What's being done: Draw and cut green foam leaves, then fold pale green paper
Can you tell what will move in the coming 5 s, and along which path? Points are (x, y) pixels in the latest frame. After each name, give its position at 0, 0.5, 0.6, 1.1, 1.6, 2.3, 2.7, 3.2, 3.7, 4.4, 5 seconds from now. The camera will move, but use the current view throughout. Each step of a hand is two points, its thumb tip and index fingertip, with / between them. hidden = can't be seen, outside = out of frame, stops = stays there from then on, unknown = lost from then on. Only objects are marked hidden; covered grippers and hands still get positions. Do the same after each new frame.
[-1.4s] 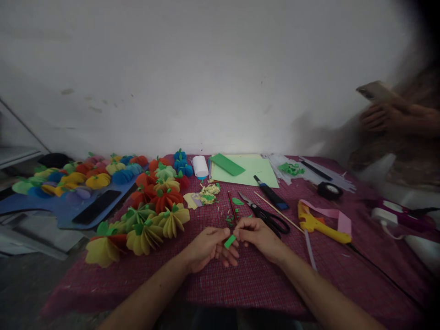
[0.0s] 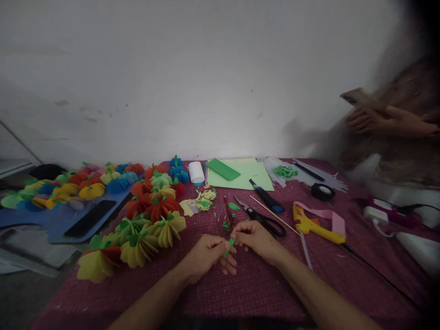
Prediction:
small green leaf piece: (230, 245) (234, 249) (231, 252) (224, 233) (224, 233) (227, 232) (226, 232) (222, 231) (218, 228) (243, 222) (244, 221)
left hand: (234, 243)/(236, 254) (232, 242)/(229, 246) (237, 248)/(231, 252) (226, 236)/(222, 237) (222, 229)/(221, 241) (223, 228)/(225, 238) (223, 229)/(225, 237) (226, 233)/(224, 241) (223, 230)/(220, 237) (246, 222)/(244, 230) (240, 221)/(240, 227)
right hand: (231, 236)/(232, 242) (236, 236)/(240, 242) (234, 239)/(238, 244) (227, 245)/(228, 246) (230, 239)/(234, 249) (227, 242)/(228, 246) (228, 237)/(233, 248) (227, 239)/(230, 251) (231, 239)/(230, 248) (250, 228)/(250, 235) (252, 227)/(247, 225)

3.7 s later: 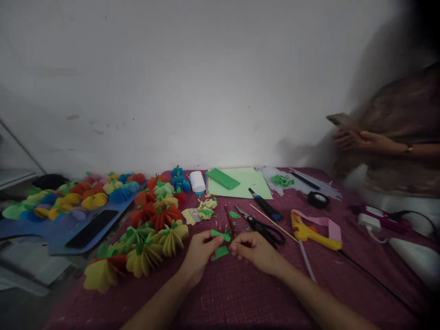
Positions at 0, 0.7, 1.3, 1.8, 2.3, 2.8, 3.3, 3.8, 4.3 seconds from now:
small green leaf piece: (221, 236) (244, 229) (245, 228) (244, 231) (242, 234) (243, 232) (247, 224) (237, 225) (238, 225)
left hand: (225, 237)/(223, 245) (247, 229)/(245, 237) (242, 228)/(241, 234) (246, 233)/(243, 235) (247, 236)/(246, 237) (247, 235)/(246, 236) (242, 228)/(239, 226) (244, 229)/(241, 234) (244, 230)/(241, 234)
right hand: (233, 246)/(233, 256) (251, 235)/(251, 242) (253, 234)/(248, 232) (254, 234)/(251, 239) (251, 236)/(248, 240) (249, 235)/(247, 238) (257, 226)/(256, 232) (246, 230)/(247, 240) (272, 240)/(266, 231)

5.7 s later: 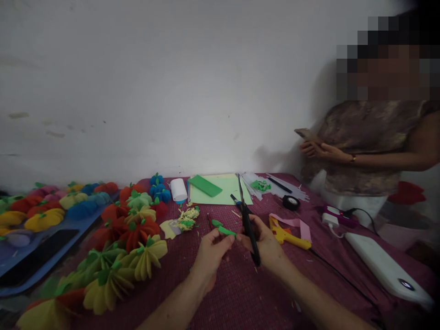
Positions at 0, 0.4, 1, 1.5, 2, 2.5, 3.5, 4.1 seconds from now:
small green leaf piece: (227, 232) (227, 236) (230, 240) (229, 242) (230, 242) (235, 244) (232, 245) (231, 246)
black-handled scissors: (247, 225) (246, 232) (267, 227) (258, 239) (263, 261) (272, 242) (266, 262) (262, 269)
left hand: (235, 236)/(232, 241) (230, 231)/(229, 230) (231, 234)/(228, 238) (231, 234)/(227, 239) (231, 234)/(227, 239) (236, 245)/(236, 243) (232, 237)/(228, 238) (232, 236)/(228, 242)
right hand: (235, 238)/(243, 223) (234, 245)/(241, 231) (253, 240)/(258, 225) (250, 250)/(249, 233) (269, 282)/(257, 271) (261, 258)/(259, 239) (270, 288)/(255, 260) (268, 296)/(255, 279)

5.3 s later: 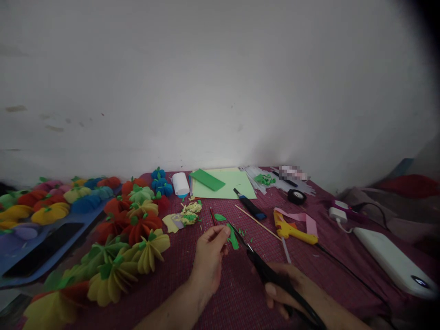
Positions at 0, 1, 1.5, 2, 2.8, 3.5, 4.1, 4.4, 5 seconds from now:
black-handled scissors: (263, 268) (265, 268) (265, 269) (265, 268) (266, 270) (273, 238) (250, 232) (252, 234) (258, 228)
left hand: (232, 229)/(229, 232) (234, 230)/(231, 235) (233, 230)/(231, 235) (233, 231)/(231, 236) (233, 232)/(231, 237) (234, 232)/(232, 237) (228, 227)/(227, 227) (241, 239)/(238, 245) (235, 235)/(231, 241)
right hand: (265, 287)/(258, 282) (265, 292)/(256, 283) (265, 288)/(259, 288) (266, 288)/(259, 286) (266, 289)/(263, 290) (259, 251)/(261, 231) (238, 244)/(243, 227) (244, 247)/(244, 228) (245, 241)/(245, 225)

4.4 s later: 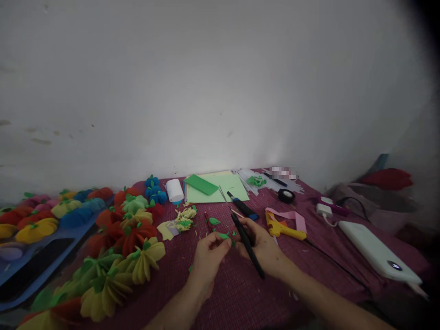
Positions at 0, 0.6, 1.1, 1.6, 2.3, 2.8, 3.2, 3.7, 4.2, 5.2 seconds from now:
small green leaf piece: (223, 237) (219, 237) (207, 233) (209, 235) (213, 231) (213, 232) (211, 227) stops
black-handled scissors: (243, 235) (247, 229) (244, 265) (244, 267) (246, 265) stops
left hand: (233, 240)/(230, 247) (227, 237)/(223, 243) (219, 231)/(214, 235) (220, 232)/(215, 235) (222, 230)/(219, 232) (224, 232)/(221, 234) (219, 230)/(215, 237) (218, 230)/(214, 238) (220, 232)/(216, 240) (221, 232)/(216, 241)
right hand: (236, 248)/(235, 229) (235, 242)/(236, 227) (244, 294)/(238, 274) (242, 288)/(241, 282) (243, 284)/(243, 282) (243, 283)/(241, 278) (244, 286)/(243, 281) (244, 286)/(245, 285) (249, 290)/(249, 287) (249, 289)/(245, 286)

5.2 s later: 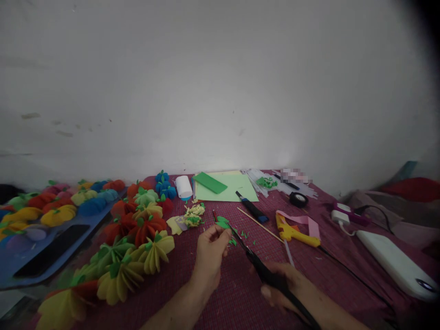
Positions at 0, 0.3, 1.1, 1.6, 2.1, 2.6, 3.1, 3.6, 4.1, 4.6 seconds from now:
small green leaf piece: (223, 225) (223, 226) (224, 227) (229, 227) (232, 230) (231, 231) (235, 234) (242, 236) (245, 242) (247, 250)
black-handled scissors: (260, 268) (260, 268) (265, 251) (256, 232) (244, 224) (246, 220) stops
left hand: (233, 230)/(227, 240) (232, 231)/(228, 240) (232, 227)/(230, 233) (234, 230)/(236, 236) (237, 232)/(239, 237) (240, 234)/(242, 238) (242, 237)/(243, 244) (247, 244)/(245, 233) (242, 237)/(240, 240) (248, 250)/(247, 247)
right hand: (261, 291)/(255, 288) (260, 290)/(259, 289) (258, 263)/(257, 262) (261, 239)/(258, 230) (247, 222)/(242, 216) (247, 242)/(236, 231) (248, 242)/(240, 239) (247, 239)/(249, 245) (254, 233)/(252, 246) (253, 251)/(252, 245)

